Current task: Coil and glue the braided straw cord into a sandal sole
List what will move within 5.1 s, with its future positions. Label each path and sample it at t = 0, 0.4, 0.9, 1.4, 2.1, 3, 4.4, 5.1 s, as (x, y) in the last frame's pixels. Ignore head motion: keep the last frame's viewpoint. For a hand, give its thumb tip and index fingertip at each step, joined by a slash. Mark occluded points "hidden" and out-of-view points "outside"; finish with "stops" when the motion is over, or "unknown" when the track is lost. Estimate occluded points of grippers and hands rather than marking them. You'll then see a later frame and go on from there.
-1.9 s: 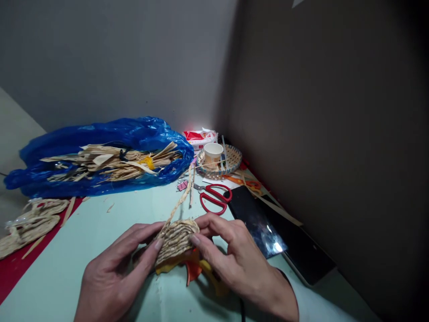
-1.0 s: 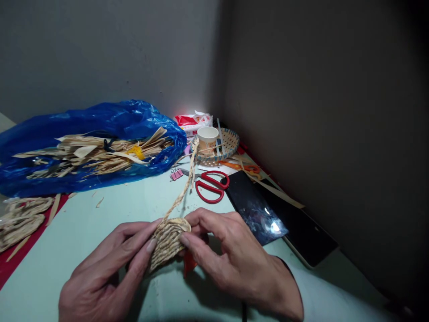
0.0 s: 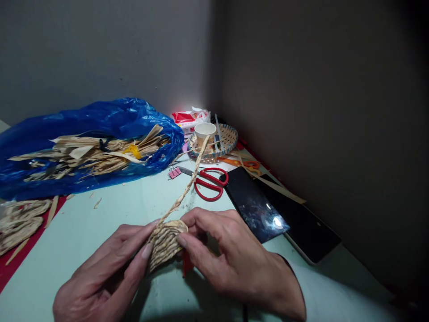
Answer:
braided straw sandal sole with cord: (166, 243) (165, 245) (168, 245) (168, 246) (166, 253) (164, 255) (188, 239) hidden
left hand: (147, 248)/(157, 226) (149, 249)/(156, 226) (150, 245)/(160, 227) (151, 245)/(164, 230) (158, 240)/(165, 235) (161, 237)/(168, 235) (162, 186)/(168, 175) (91, 132)/(118, 137)
right hand: (180, 237)/(180, 247) (181, 237)/(181, 251) (181, 239)/(189, 254) (183, 238)/(186, 254) (182, 217)/(184, 206) (184, 229)/(181, 240) (205, 191)/(208, 178) unknown

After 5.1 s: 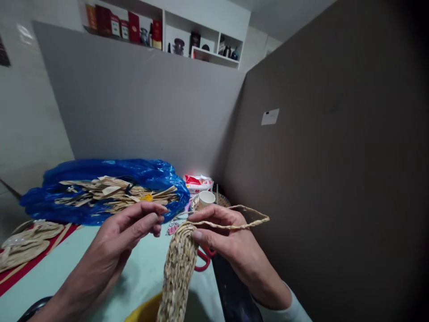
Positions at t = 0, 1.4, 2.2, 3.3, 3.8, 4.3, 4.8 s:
braided straw sandal sole with cord: (178, 273) (167, 246) (164, 254) (181, 224) (168, 241) (170, 239) (169, 242)
left hand: (161, 211)/(162, 208) (118, 189)/(110, 208) (156, 211)/(162, 218) (126, 189)/(122, 195) (136, 194)/(120, 225) (142, 211)/(139, 210) (134, 200)/(119, 231)
right hand: (185, 240)/(190, 223) (179, 207)/(183, 205) (177, 213)/(181, 206) (199, 191)/(199, 189) (184, 200)/(182, 199) stops

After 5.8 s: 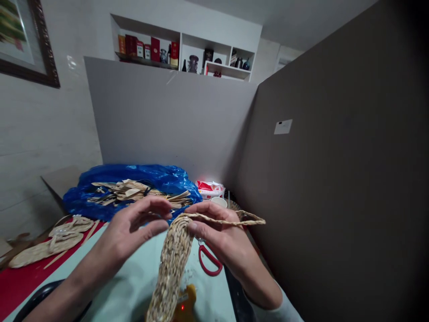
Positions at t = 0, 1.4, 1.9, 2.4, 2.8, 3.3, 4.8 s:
braided straw sandal sole with cord: (171, 268) (159, 266) (158, 265) (154, 254) (146, 257) (145, 258) (166, 259)
left hand: (168, 218)/(169, 209) (172, 233)/(166, 218) (169, 229)/(162, 216) (164, 218)/(154, 205) (146, 227)/(138, 211) (150, 224)/(140, 211) unknown
right hand: (184, 225)/(186, 216) (194, 238)/(189, 244) (193, 240)/(183, 253) (187, 228)/(175, 229) (176, 250)/(169, 245) (169, 255)/(162, 253) (173, 236)/(168, 246)

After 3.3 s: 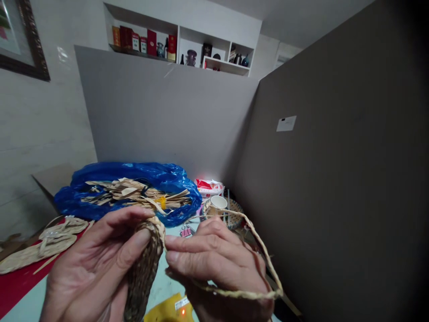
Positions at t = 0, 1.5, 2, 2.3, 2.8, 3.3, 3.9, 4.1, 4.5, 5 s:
braided straw sandal sole with cord: (143, 268) (167, 269) (187, 256) (182, 263) (176, 268) (146, 297) (117, 282) (110, 277) (111, 280) (113, 282)
right hand: (170, 264)/(163, 264) (174, 242)/(169, 253) (188, 224)/(187, 225) (183, 234)/(178, 235) (174, 234)/(178, 229) (152, 257)/(157, 248) (127, 284)/(133, 263) (124, 311)/(132, 281) outside outside

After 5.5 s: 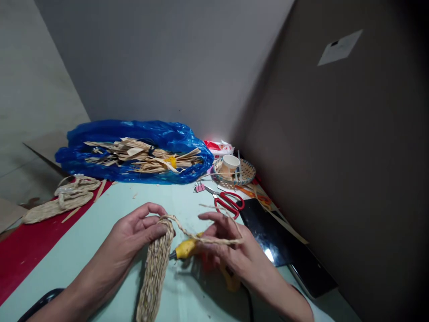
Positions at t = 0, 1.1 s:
braided straw sandal sole with cord: (154, 268) (176, 269)
right hand: (200, 237)/(198, 224) (205, 205)/(205, 216)

